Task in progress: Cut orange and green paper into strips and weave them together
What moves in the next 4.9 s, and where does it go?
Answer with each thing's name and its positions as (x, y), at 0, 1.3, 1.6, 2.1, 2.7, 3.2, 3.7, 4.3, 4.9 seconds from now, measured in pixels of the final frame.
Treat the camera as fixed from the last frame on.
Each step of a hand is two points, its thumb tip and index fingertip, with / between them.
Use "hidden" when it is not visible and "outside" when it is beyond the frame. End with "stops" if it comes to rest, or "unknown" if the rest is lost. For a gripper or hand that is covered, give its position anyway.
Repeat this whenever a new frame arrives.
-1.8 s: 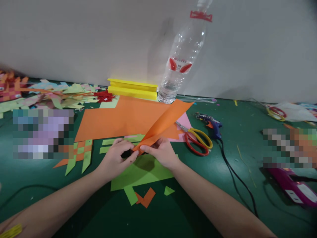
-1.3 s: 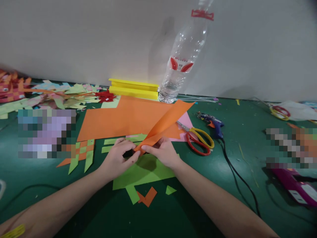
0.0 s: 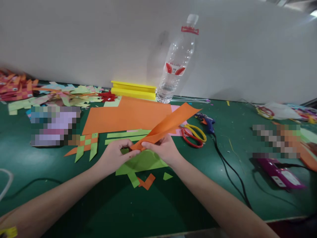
folded orange paper strip: (167, 125) (174, 134) (174, 135) (179, 139) (175, 140) (159, 134) stops
left hand: (140, 150)/(131, 155) (138, 149)/(131, 154) (138, 150)/(131, 154) (140, 153)/(132, 159) (139, 152)/(129, 158) (135, 150)/(124, 154) (137, 150)/(125, 155) (136, 149)/(124, 154) (135, 149)/(122, 154)
right hand: (142, 144)/(143, 142) (144, 145)/(149, 146) (144, 145)/(149, 146) (142, 149)/(146, 148) (143, 146)/(147, 153) (156, 132)/(158, 135) (157, 132)/(160, 133) (158, 131)/(162, 133) (159, 129)/(164, 132)

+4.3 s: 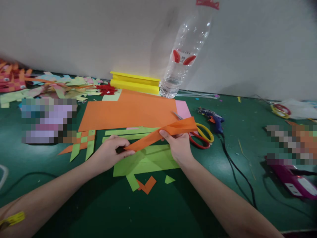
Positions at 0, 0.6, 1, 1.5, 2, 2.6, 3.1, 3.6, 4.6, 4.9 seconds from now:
folded orange paper strip: (161, 134) (160, 134) (158, 134) (156, 133) (155, 134) (153, 133) (153, 115) (182, 151) (172, 140) (171, 139)
left hand: (135, 150)/(122, 154) (134, 149)/(120, 154) (133, 147)/(120, 151) (131, 147)/(118, 150) (130, 146)/(118, 150) (130, 146)/(117, 149) (131, 144)/(123, 148) (141, 158)/(127, 161) (140, 158)/(123, 161) (140, 157)/(123, 160)
right hand: (160, 130)/(165, 133) (162, 128)/(167, 132) (162, 128)/(167, 130) (166, 125)/(169, 128) (167, 125)/(169, 125) (177, 118)/(171, 120) (157, 140)/(154, 137) (140, 157)/(144, 167) (143, 153)/(146, 163) (144, 151)/(146, 159)

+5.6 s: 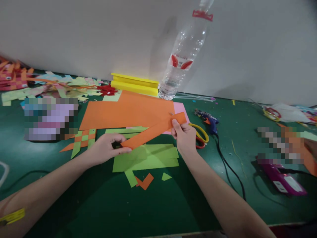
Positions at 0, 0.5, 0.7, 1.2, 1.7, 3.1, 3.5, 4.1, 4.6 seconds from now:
folded orange paper strip: (154, 131) (150, 133) (142, 136) (133, 141) (129, 141) (132, 147) (132, 148) (131, 141) (142, 144)
left hand: (133, 148)/(120, 151) (131, 146)/(130, 139) (128, 140)/(126, 137) (134, 146)/(137, 133) (120, 138)/(126, 137) (129, 146)/(131, 145) (129, 146)/(129, 145) (125, 139)/(124, 140) (131, 147)/(129, 152)
right hand: (173, 120)/(176, 135) (170, 122)/(170, 131) (159, 131)/(158, 132) (146, 146)/(147, 146) (147, 144)/(148, 139) (145, 146)/(144, 148) (145, 146)/(144, 148) (153, 138)/(151, 140) (144, 148)/(146, 155)

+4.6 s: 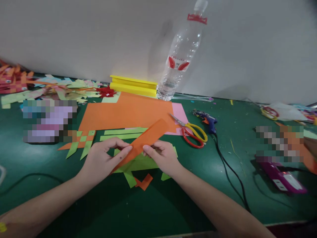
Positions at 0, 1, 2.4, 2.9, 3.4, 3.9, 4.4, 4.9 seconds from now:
folded orange paper strip: (140, 144) (141, 165) (141, 168) (141, 168) (141, 170) (141, 172) (140, 176) (139, 176)
left hand: (130, 147)/(128, 152) (140, 158)/(128, 168) (141, 160)/(132, 169) (141, 160)/(131, 168) (141, 162)/(132, 169) (143, 164)/(132, 172) (142, 167)/(130, 173) (142, 169)/(130, 173)
right hand: (143, 148)/(145, 155) (137, 154)/(143, 158) (137, 155)/(139, 156) (141, 149)/(142, 153) (143, 146)/(146, 149) (146, 141)/(149, 146) (150, 136)/(156, 146) (155, 133)/(158, 141)

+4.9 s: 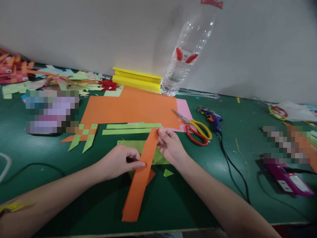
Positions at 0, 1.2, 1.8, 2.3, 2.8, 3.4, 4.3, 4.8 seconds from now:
folded orange paper strip: (142, 172) (140, 157) (137, 149) (134, 145) (116, 125) (90, 97) (116, 134) (115, 136)
left hand: (145, 164)/(133, 168) (139, 148)/(132, 154) (137, 144)/(132, 151) (133, 143)/(130, 151) (119, 128)/(117, 135) (91, 108)/(99, 105) (127, 136)/(133, 130) (126, 131)/(128, 130)
right hand: (160, 129)/(162, 137) (145, 149)/(148, 151) (143, 150)/(144, 153) (143, 155)/(146, 160) (144, 151)/(146, 152) (151, 145)/(150, 149) (191, 129)/(193, 123) (191, 127)/(195, 123)

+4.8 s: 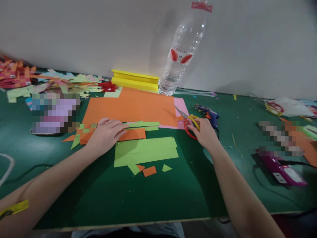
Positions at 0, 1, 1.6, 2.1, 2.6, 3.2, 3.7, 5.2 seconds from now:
folded orange paper strip: (115, 135) (116, 142) stops
red and yellow handled scissors: (189, 121) (180, 128) (172, 139) (169, 140) (170, 139) (169, 139) (170, 140) (162, 142)
left hand: (125, 130)/(128, 129) (134, 139)/(135, 128) (134, 138)/(134, 125) (132, 137)/(139, 134) (132, 138)/(141, 137) (133, 139)/(143, 136) (124, 137)/(142, 135) (121, 138)/(142, 135)
right hand: (189, 124)/(192, 121) (181, 135)/(181, 122) (178, 146)/(173, 133) (176, 147)/(170, 134) (176, 145)/(171, 132) (177, 146)/(170, 134) (176, 147)/(170, 135) (167, 148)/(163, 137)

